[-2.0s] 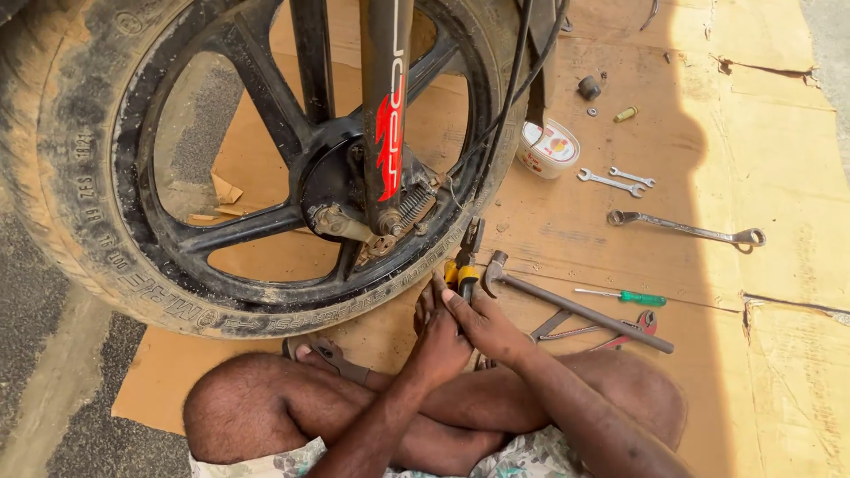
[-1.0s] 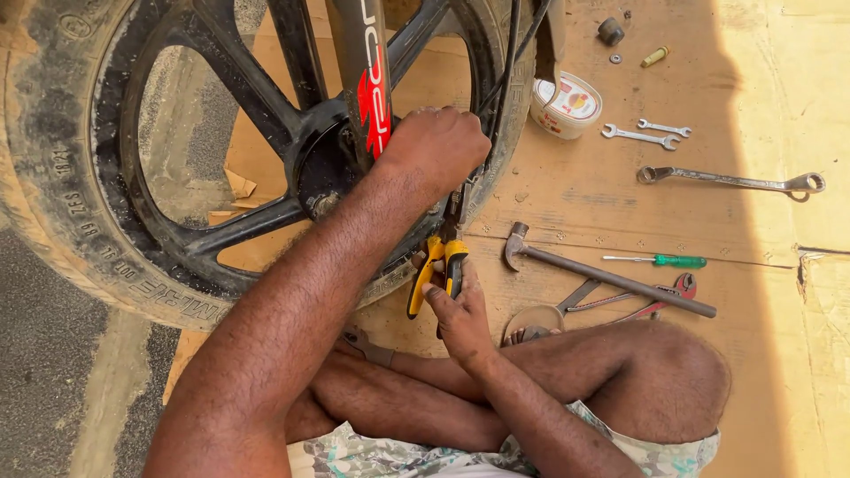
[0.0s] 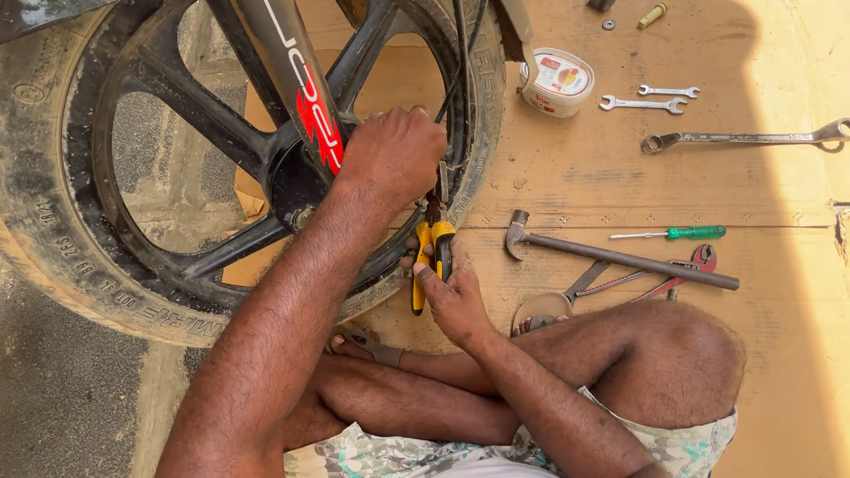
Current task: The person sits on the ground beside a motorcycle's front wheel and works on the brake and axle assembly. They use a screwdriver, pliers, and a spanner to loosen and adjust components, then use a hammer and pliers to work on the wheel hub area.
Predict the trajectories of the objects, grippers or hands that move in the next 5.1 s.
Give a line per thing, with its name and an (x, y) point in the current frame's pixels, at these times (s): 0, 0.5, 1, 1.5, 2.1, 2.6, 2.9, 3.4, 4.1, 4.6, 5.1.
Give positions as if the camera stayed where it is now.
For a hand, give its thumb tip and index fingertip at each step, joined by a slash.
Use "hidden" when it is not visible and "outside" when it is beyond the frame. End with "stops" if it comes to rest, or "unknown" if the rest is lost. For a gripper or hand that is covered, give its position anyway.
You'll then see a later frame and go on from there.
yellow and black pliers: (434, 236) (435, 235) (435, 235) (441, 230) (468, 227) (463, 212) (457, 208) (463, 220) (475, 181) (473, 198) (483, 170)
right hand: (420, 264)/(427, 236) (420, 265)/(424, 238) (420, 265)/(427, 242) (435, 265)/(428, 253) (485, 273)/(450, 249) (461, 239)/(467, 212) (453, 237)/(463, 222) (491, 247)/(460, 235) (488, 206)/(497, 169) (485, 224)/(458, 219) (485, 196)/(493, 168)

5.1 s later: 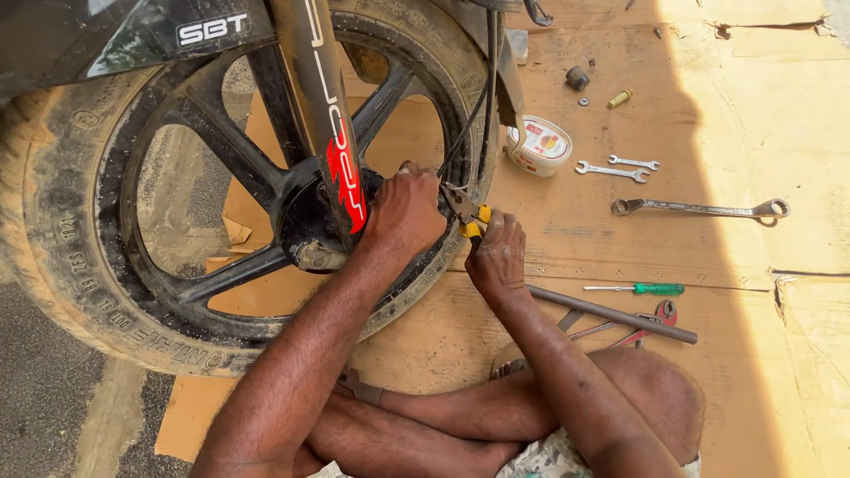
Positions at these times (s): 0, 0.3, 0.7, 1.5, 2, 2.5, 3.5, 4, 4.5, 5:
yellow and black pliers: (475, 220) (459, 252) (454, 256) (459, 248) (459, 249) (461, 252) (455, 266) (445, 263) (436, 261) (429, 259)
left hand: (430, 204)/(422, 191) (422, 202)/(421, 195) (419, 201)/(422, 189) (431, 202)/(432, 197) (431, 207)/(434, 202) (431, 210)/(431, 210) (431, 219)/(438, 213) (488, 344)/(407, 280) (457, 336)/(392, 270) (440, 298)/(397, 274)
right hand: (475, 244)/(485, 220) (453, 287)/(444, 270) (448, 291)/(438, 267) (461, 281)/(435, 254) (466, 281)/(440, 257) (471, 279)/(440, 264) (449, 293)/(438, 286) (464, 254)/(425, 276) (451, 257)/(415, 275) (439, 255)/(407, 275)

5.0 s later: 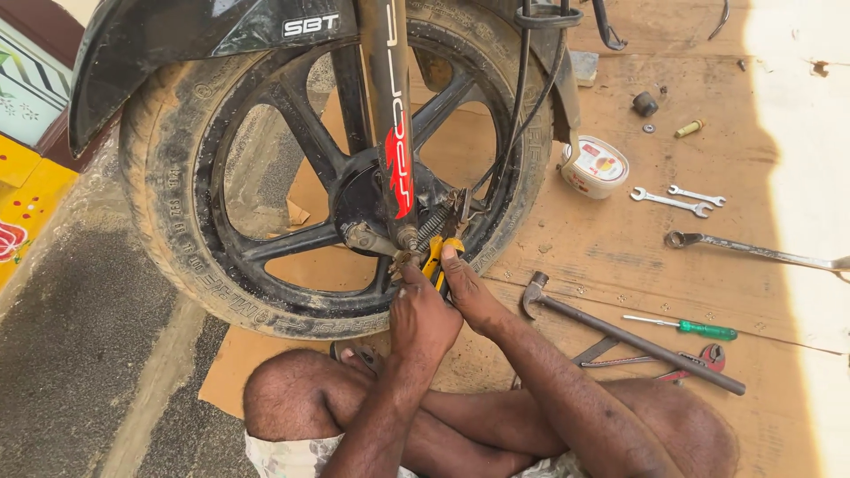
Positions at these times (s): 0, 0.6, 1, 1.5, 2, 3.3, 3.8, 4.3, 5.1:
claw hammer: (624, 336) (624, 336) (641, 317) (529, 283) (521, 283) (489, 266) (428, 259) (406, 283) (417, 290)
left hand: (446, 291)/(411, 260) (429, 289)/(412, 276) (437, 288)/(418, 279) (440, 285)/(419, 271) (435, 283)/(417, 277) (435, 285)/(431, 294) (439, 284)/(435, 291) stops
right hand: (452, 250)/(420, 264) (578, 314)/(600, 287) (614, 311)/(621, 303) (570, 266)/(570, 274) (557, 292)/(562, 279) (557, 261)/(565, 276) (616, 259)/(590, 235) (537, 254)/(553, 252) (567, 262)/(563, 240)

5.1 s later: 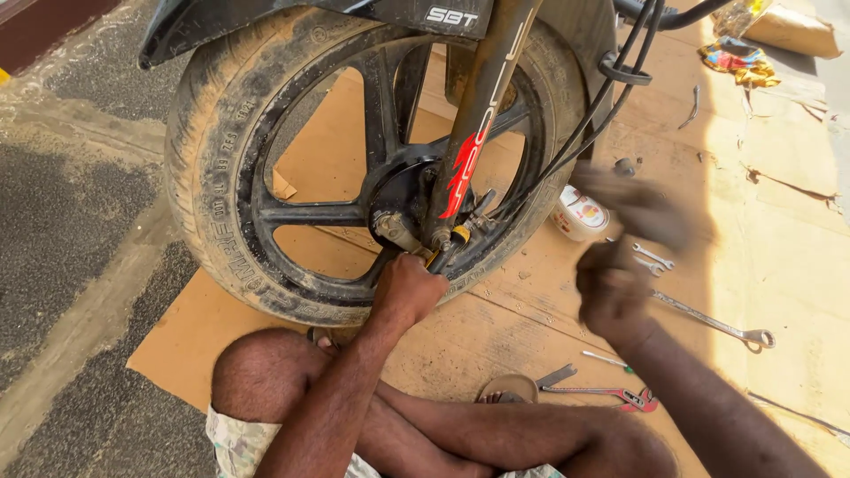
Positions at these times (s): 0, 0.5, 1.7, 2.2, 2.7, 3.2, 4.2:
yellow and black pliers: (453, 240) (450, 244) (448, 249) (444, 250) (447, 258) (446, 256) (442, 242)
claw hammer: (627, 239) (568, 272) (554, 250) (594, 242) (571, 270) (575, 276) (574, 241)
left hand: (438, 282)/(429, 285) (435, 282)/(425, 278) (433, 286)/(423, 285) (428, 285)/(417, 281) (434, 296)/(404, 268) (436, 295)/(414, 285) (424, 284)/(417, 288)
right hand: (605, 270)/(589, 255) (548, 269)/(564, 275) (552, 263)/(556, 284) (587, 258)/(570, 278) (575, 286)/(567, 304) (585, 280)/(571, 300) (581, 254)/(563, 271)

